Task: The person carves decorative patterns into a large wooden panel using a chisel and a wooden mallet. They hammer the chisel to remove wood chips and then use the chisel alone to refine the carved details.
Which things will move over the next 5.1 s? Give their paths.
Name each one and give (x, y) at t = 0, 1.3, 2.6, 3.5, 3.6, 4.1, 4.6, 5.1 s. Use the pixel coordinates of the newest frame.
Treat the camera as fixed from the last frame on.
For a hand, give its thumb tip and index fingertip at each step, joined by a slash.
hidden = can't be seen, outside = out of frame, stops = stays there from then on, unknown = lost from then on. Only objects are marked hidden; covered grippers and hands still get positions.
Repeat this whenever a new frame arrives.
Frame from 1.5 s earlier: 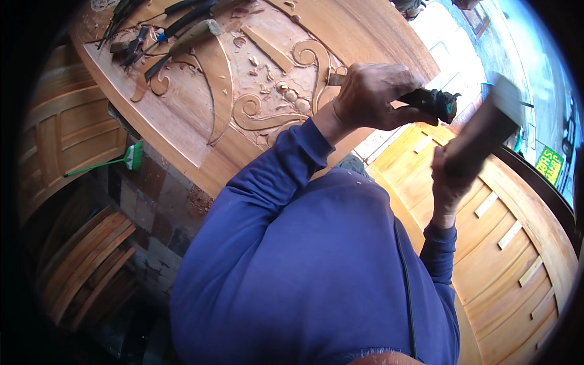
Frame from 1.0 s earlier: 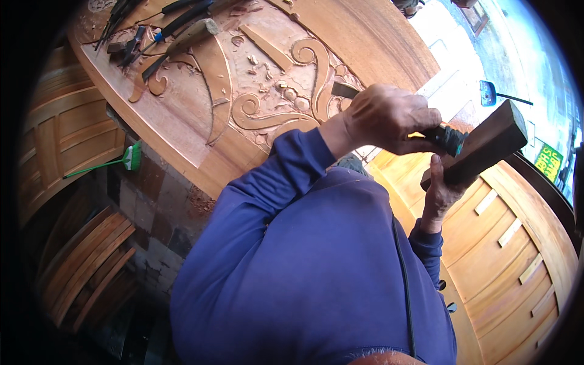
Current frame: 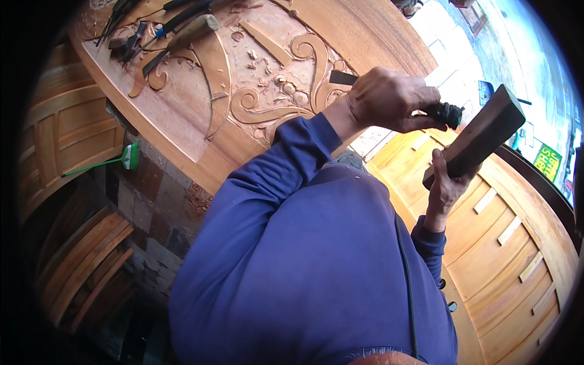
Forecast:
dark wooden block mallet: (480, 135) (478, 136) (416, 184) (423, 56) (423, 57) (421, 54) stops
dark chisel with teal band: (406, 102) (386, 149) (332, 113) (228, 146) (230, 145) (209, 94) (207, 62) (207, 63)
wide chisel with pale wooden handle: (182, 39) (182, 39) (182, 39) (182, 39) (182, 39) (182, 39) (182, 39) (175, 25)
left hand: (438, 132)/(431, 105) (411, 151)/(402, 131) (356, 124)/(349, 79) (245, 152)/(215, 115) (246, 152)/(216, 113) (226, 89)/(211, 75) (192, 40)/(190, 17) (180, 33)/(173, 15)
right hand: (437, 152)/(474, 143) (428, 154)/(466, 145) (393, 195)/(418, 183) (400, 70)/(399, 67) (402, 71)/(398, 67) (397, 68)/(395, 62) (398, 72)/(393, 67) (399, 73)/(390, 68)

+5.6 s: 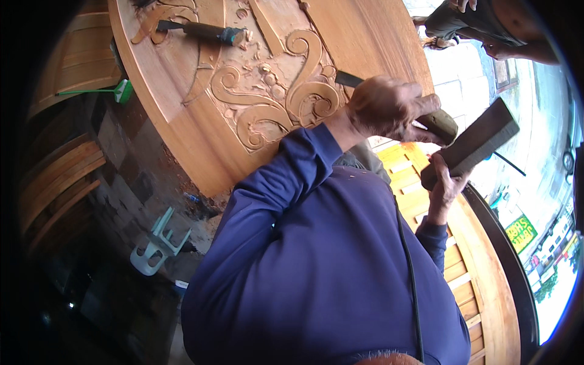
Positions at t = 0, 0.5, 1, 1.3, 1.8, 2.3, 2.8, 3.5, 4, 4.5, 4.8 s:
dark wooden block mallet: (474, 141) (487, 145) (474, 123) (478, 119) (472, 101) (480, 109) (507, 153) (484, 131) (488, 125) (499, 101) (504, 83)
wide chisel with pale wooden handle: (406, 108) (407, 90) (404, 92) (404, 89) (404, 86) (402, 88) (399, 90) (393, 97) (393, 116) (396, 44) (396, 43)
left hand: (431, 144)/(432, 102) (434, 121)/(427, 85) (435, 125)/(428, 87) (436, 124)/(427, 86) (436, 118)/(427, 80) (433, 119)/(424, 80) (430, 124)/(422, 80) (417, 127)/(415, 87) (424, 132)/(421, 91) (437, 48)/(413, 13) (435, 46)/(412, 13)
right hand: (437, 158)/(455, 147) (451, 163)/(479, 149) (429, 141)/(459, 130) (432, 137)/(467, 124) (434, 129)/(466, 119) (438, 134)/(472, 124) (442, 136)/(468, 129) (431, 141)/(460, 138) (441, 143)/(477, 136) (470, 120)/(499, 110) (476, 99)/(503, 87)

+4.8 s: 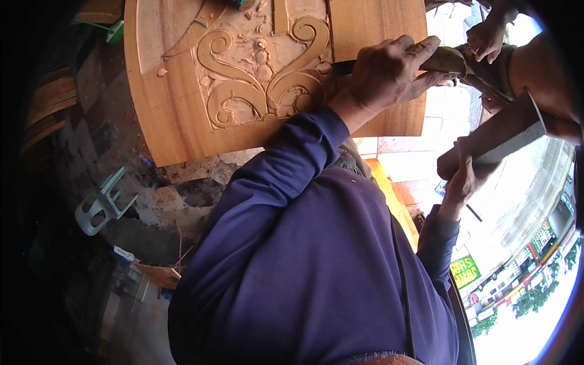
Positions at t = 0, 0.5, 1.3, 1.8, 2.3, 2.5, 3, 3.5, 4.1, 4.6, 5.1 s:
dark wooden block mallet: (495, 136) (471, 77) (488, 80) (486, 68) (489, 84) (465, 112) (468, 155) (451, 168) (414, 161) (396, 155) (404, 189)
wide chisel with pale wooden handle: (406, 64) (406, 61) (405, 58) (399, 53) (393, 168) (372, 146) (396, 95) (383, 121) (266, 132) (245, 89) (371, 18)
left hand: (443, 81)/(434, 43) (437, 78)/(428, 42) (440, 83)/(428, 40) (435, 75)/(421, 28) (422, 196)/(449, 156) (399, 180)/(421, 132) (423, 128)/(435, 91) (392, 154)/(422, 121) (278, 163)/(308, 130) (257, 104)/(266, 56) outside/(412, 3)
right hand: (461, 142)/(491, 140) (450, 108)/(479, 84) (455, 108)/(492, 90) (465, 98)/(504, 79) (452, 106)/(488, 93) (429, 136)/(457, 125) (433, 157)/(466, 158) (412, 168)/(439, 169) (370, 158)/(413, 166) (367, 145)/(394, 151) (359, 179)/(396, 185)

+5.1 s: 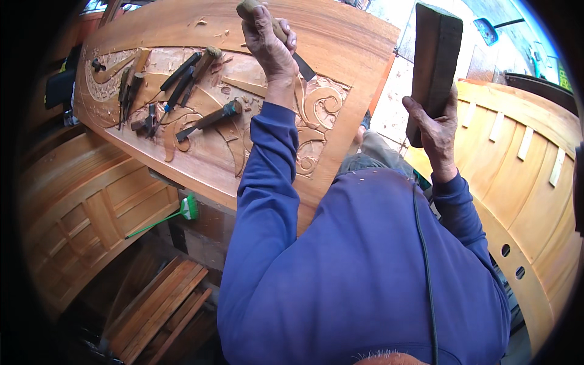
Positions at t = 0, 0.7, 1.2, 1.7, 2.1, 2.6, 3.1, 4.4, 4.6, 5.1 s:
dark wooden block mallet: (433, 68) hidden hidden hidden (429, 69) (437, 82) (352, 21) (367, 23) stops
wide chisel with pale wooden handle: (276, 38) (290, 38) (291, 38) (291, 37) (280, 113) (318, 175) (276, 188) (177, 89) (177, 83) (194, 78)
left hand: (259, 8)/(268, 6) (287, 1)/(284, 5) (294, 3)/(291, 13) (297, 7)/(301, 8) (298, 113)/(282, 93) (330, 169)/(313, 142) (286, 174)/(258, 167) (177, 67)/(193, 41) (194, 70)/(202, 40) (219, 42)/(226, 25)
right hand: (406, 101)/(430, 74) outside outside (361, 2)/outside (413, 87)/(427, 70) (424, 97)/(435, 81) (349, 36)/(350, 20) (361, 35)/(364, 22) stops

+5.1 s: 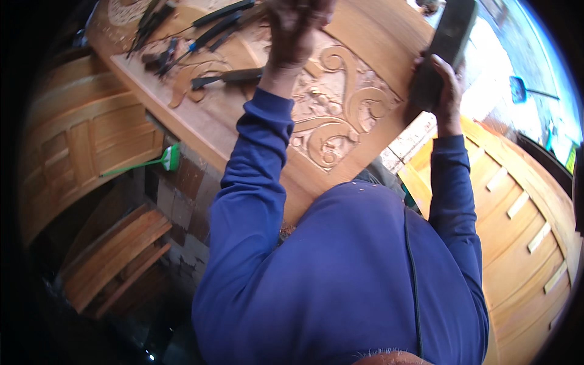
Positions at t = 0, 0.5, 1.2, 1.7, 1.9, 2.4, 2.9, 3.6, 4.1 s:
dark wooden block mallet: (443, 52) (442, 47) (445, 55) (440, 60) (440, 60) (442, 59) (454, 55) (381, 4) (517, 65)
wide chisel with pale wooden handle: (297, 18) (242, 47) (246, 51) stops
narrow gouge with brown wooden handle: (248, 18) (248, 18) outside (329, 19) (336, 21) (335, 19) (331, 9) (339, 24) (338, 15)
left hand: outside (287, 46)/(270, 25) outside outside outside/(353, 1) outside/(350, 3) outside (372, 15)/(368, 13) (365, 7)/(345, 8)
right hand: (437, 59)/(440, 46) (436, 59)/(440, 46) (436, 58)/(441, 45) (435, 58)/(438, 45) (436, 58)/(436, 46) (435, 58)/(441, 45) (443, 54)/(460, 40) (443, 55)/outside (484, 70)/(521, 35)

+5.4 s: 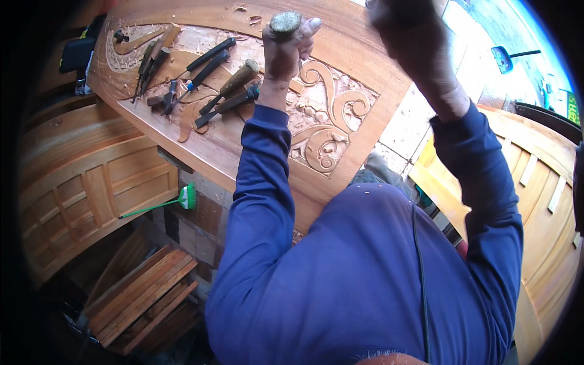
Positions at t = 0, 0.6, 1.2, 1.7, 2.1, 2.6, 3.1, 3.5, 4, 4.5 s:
dark wooden block mallet: (403, 11) (417, 17) (315, 18) (436, 20) (307, 21) (424, 31) (306, 29) (404, 29) (308, 28) (413, 36)
narrow gouge with brown wooden handle: (289, 38) (288, 37) (286, 47) (278, 46) (283, 53) (277, 58) (279, 61) (291, 49) (295, 55) (287, 47)
left hand: (320, 24)/(308, 32) (320, 22)/(302, 32) (318, 38)/(307, 43) (307, 24)/(290, 41) (308, 35)/(297, 41) (303, 36)/(286, 51) (307, 48)/(299, 44) (317, 40)/(310, 43) (318, 41)/(310, 45) (314, 30)/(305, 32)
right hand: outside (396, 37)/outside (394, 41)/(349, 5) (409, 24)/outside (376, 31)/outside (399, 37)/outside (374, 35)/(325, 2) (398, 46)/outside (378, 40)/outside (406, 52)/outside

